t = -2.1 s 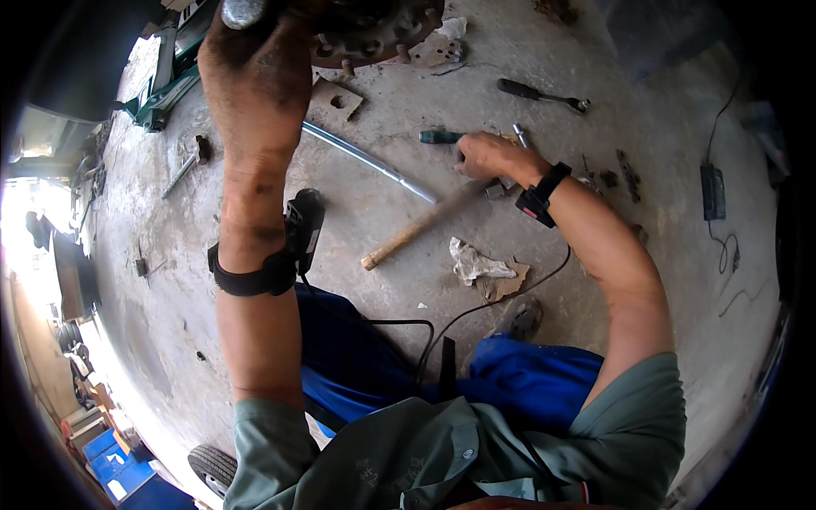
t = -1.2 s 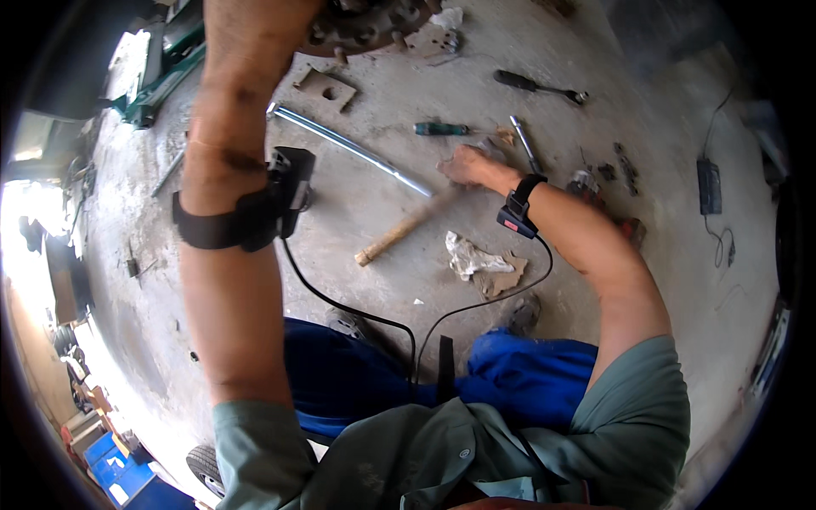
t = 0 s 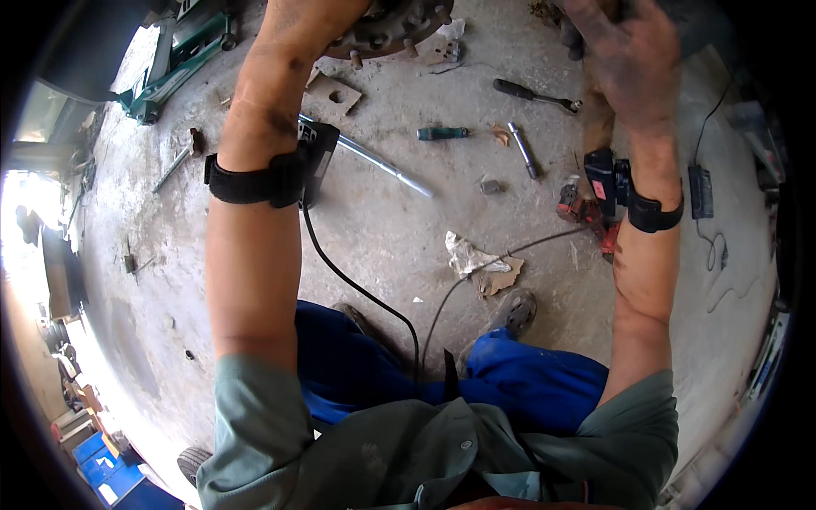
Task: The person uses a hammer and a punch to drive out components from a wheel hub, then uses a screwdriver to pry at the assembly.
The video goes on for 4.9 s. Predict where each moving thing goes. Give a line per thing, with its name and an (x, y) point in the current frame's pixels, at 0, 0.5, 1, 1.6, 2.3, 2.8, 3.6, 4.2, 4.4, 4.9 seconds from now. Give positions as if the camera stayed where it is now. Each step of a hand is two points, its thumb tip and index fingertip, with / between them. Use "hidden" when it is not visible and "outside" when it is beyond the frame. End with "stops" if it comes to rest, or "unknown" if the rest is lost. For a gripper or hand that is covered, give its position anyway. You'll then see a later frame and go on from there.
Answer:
wooden-handled sledge hammer: (597, 108) (601, 134) hidden hidden hidden hidden (565, 20) (512, 4) (469, 14) (524, 53)
steel chisel punch: hidden hidden hidden hidden hidden (374, 9) (361, 6) (351, 4) (365, 26) (344, 76)
left hand: outside outside outside outside outside outside outside (387, 20)/(391, 7) (404, 29)/(411, 5) (376, 62)/(386, 38)
right hand: (556, 18)/outside outside outside outside outside outside (522, 3)/outside (513, 39)/outside (488, 51)/outside (508, 75)/(517, 71)

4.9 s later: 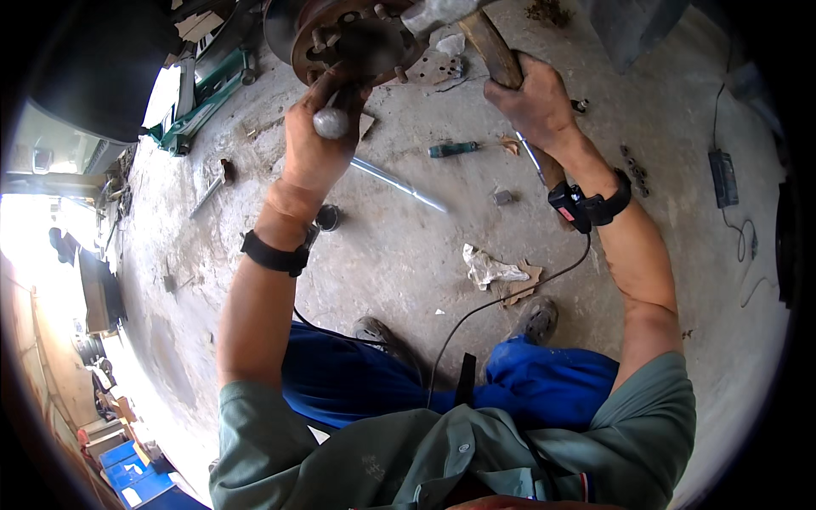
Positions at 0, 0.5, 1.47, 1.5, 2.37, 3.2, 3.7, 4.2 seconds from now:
wooden-handled sledge hammer: (500, 64) (490, 203) (462, 219) stops
steel chisel punch: (337, 112) (383, 129) (419, 263) (418, 262) (405, 259) (393, 289) (348, 233) (391, 279)
left hand: (363, 96)/(367, 73) (381, 126)/(393, 107) (403, 273)/(423, 254) (401, 274)/(421, 255) (401, 282)/(403, 277) (383, 307)/(380, 305) (407, 273)/(409, 261) (364, 290)/(363, 281)
right hand: (491, 88)/(501, 82) (462, 177)/(469, 184) (427, 115)/(444, 124) (420, 105)/(438, 115) (464, 324)/(473, 313) unknown

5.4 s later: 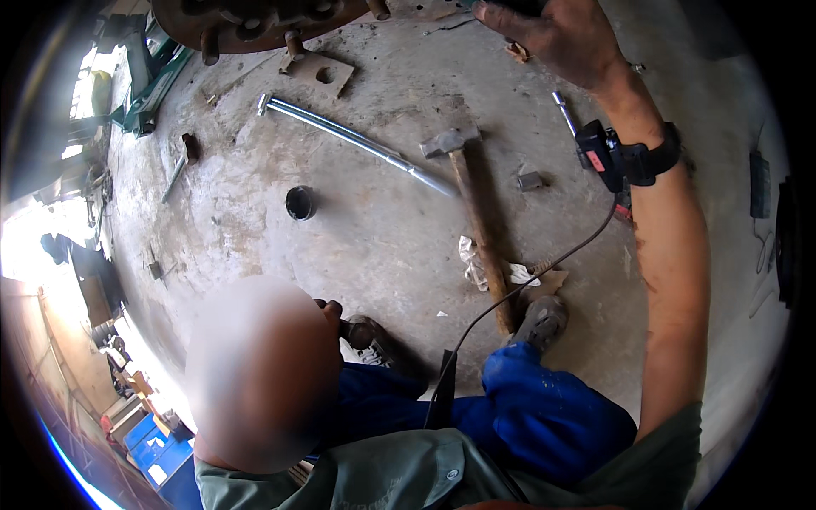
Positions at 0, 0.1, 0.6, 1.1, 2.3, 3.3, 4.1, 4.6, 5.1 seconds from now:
wooden-handled sledge hammer: (478, 214) (478, 214) (478, 214) (478, 214) (478, 214) (478, 214) (497, 219) (577, 69) (540, 102)
steel chisel punch: (351, 331) (356, 330) (350, 324) (354, 298) (371, 203) (319, 121) (330, 99) (360, 84) (368, 93)
green-handled screwdriver: (491, 5) (492, 3) outside (473, 109) (461, 130) stops
left hand: (316, 334)/(312, 335) (318, 331)/(315, 332) (330, 329)/(332, 324) (337, 308)/(343, 300) (370, 258)/(401, 207) (310, 154)/(350, 170) (378, 149)/(380, 165) (405, 161)/(400, 163) (404, 170)/(402, 167)
right hand: (482, 16)/outside (486, 13)/outside (480, 14)/outside (488, 127)/(485, 112) (345, 156)/(375, 187) (310, 41)/(322, 67) (468, 189)/(477, 190) (519, 92)/(551, 62) (501, 118)/(531, 74)

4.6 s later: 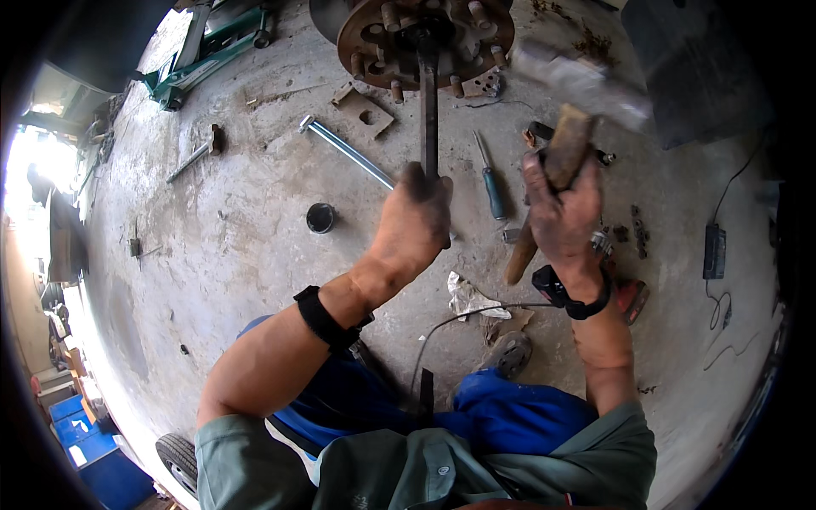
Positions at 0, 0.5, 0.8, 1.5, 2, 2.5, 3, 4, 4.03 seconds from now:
wooden-handled sledge hammer: (565, 153) (543, 169) (524, 164) (559, 151) (525, 166) (491, 150) (502, 159) (464, 130) (467, 133)
steel chisel punch: (430, 134) (421, 142) (425, 138) (426, 126) (423, 138) (417, 140) (420, 142) (376, 149) (376, 148)
left hand: (446, 193)/(440, 194) (432, 203)/(430, 201) (443, 185)/(437, 197) (438, 176)/(432, 185) (440, 181)/(433, 192) (424, 174)/(416, 186) (429, 177)/(416, 198) (393, 185)/(385, 215) (393, 185)/(385, 216)
right hand: (531, 162)/(550, 148) (515, 176)/(537, 153) (505, 175)/(524, 154) (502, 158)/(527, 130) (509, 183)/(528, 159) (485, 170)/(501, 146) (490, 185)/(502, 170) (480, 145)/(484, 127) (479, 145)/(484, 128)

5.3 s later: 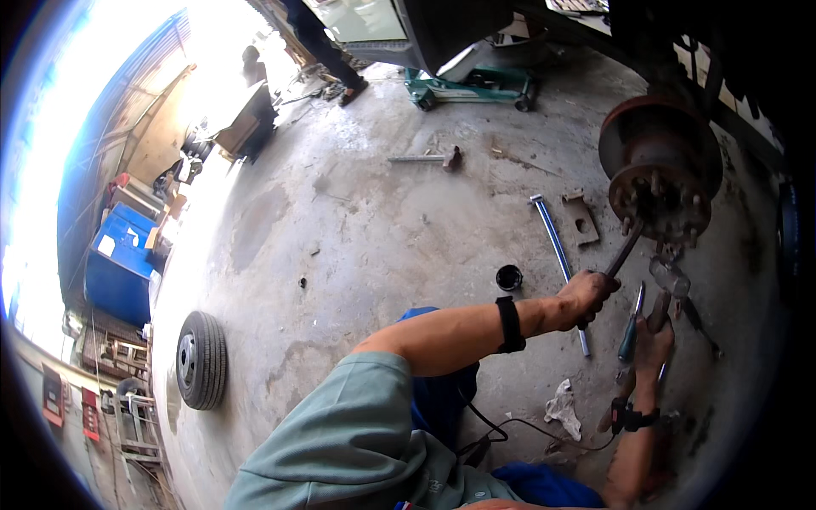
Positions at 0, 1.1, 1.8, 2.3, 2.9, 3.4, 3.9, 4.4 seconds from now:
wooden-handled sledge hammer: (659, 309) (660, 322) (648, 327) (646, 324) (663, 279) (665, 263) (646, 299) (608, 363)
steel chisel punch: (620, 259) (625, 259) (636, 260) (637, 258) (600, 253) (591, 249) (592, 253) (582, 238)
left hand: (615, 282)/(606, 298) (626, 273)/(613, 288) (643, 285)/(631, 300) (641, 272)/(627, 285) (594, 276)/(580, 289) (588, 273)/(576, 284) (587, 274)/(573, 285) (582, 255)/(573, 269)
right hand: (639, 321)/(649, 317) (634, 332)/(641, 334) (625, 339)/(633, 338) (629, 336)/(639, 336) (659, 290)/(668, 274) (663, 284)/(668, 260) (641, 308)/(651, 296) (602, 369)/(617, 369)

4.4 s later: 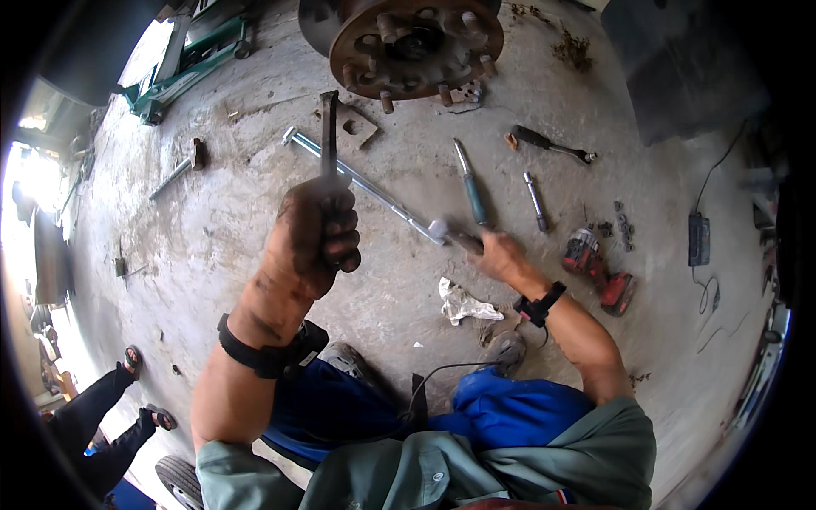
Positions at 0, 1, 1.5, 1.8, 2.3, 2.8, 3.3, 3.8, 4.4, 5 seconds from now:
wooden-handled sledge hammer: (469, 244) (473, 274) stops
steel chisel punch: (329, 159) (367, 189) (381, 169) (380, 184) (371, 250) (361, 266) (363, 265) (363, 262) stops
green-handled screwdriver: (471, 187) (471, 187) (471, 187) (471, 187) (471, 187) (510, 159) (506, 109) (510, 100) (524, 77) (539, 63)
left hand: (343, 177)/(339, 203) (386, 215)/(375, 246) (383, 193)/(376, 236) (379, 208)/(365, 240) (371, 261)/(355, 280) (368, 272)/(348, 293) (365, 276)/(341, 294) (364, 269)/(339, 292) (352, 262)/(330, 280) (356, 264)/(337, 277)
right hand: (468, 248)/(484, 236) (472, 69)/(464, 94) (461, 171)/(471, 184) (520, 204)/(528, 204) (474, 215)/(488, 203) (522, 186)/(522, 172) (526, 132)/(525, 136) (535, 101)/(514, 124) (536, 98)/(539, 76) (561, 80)/(565, 54)

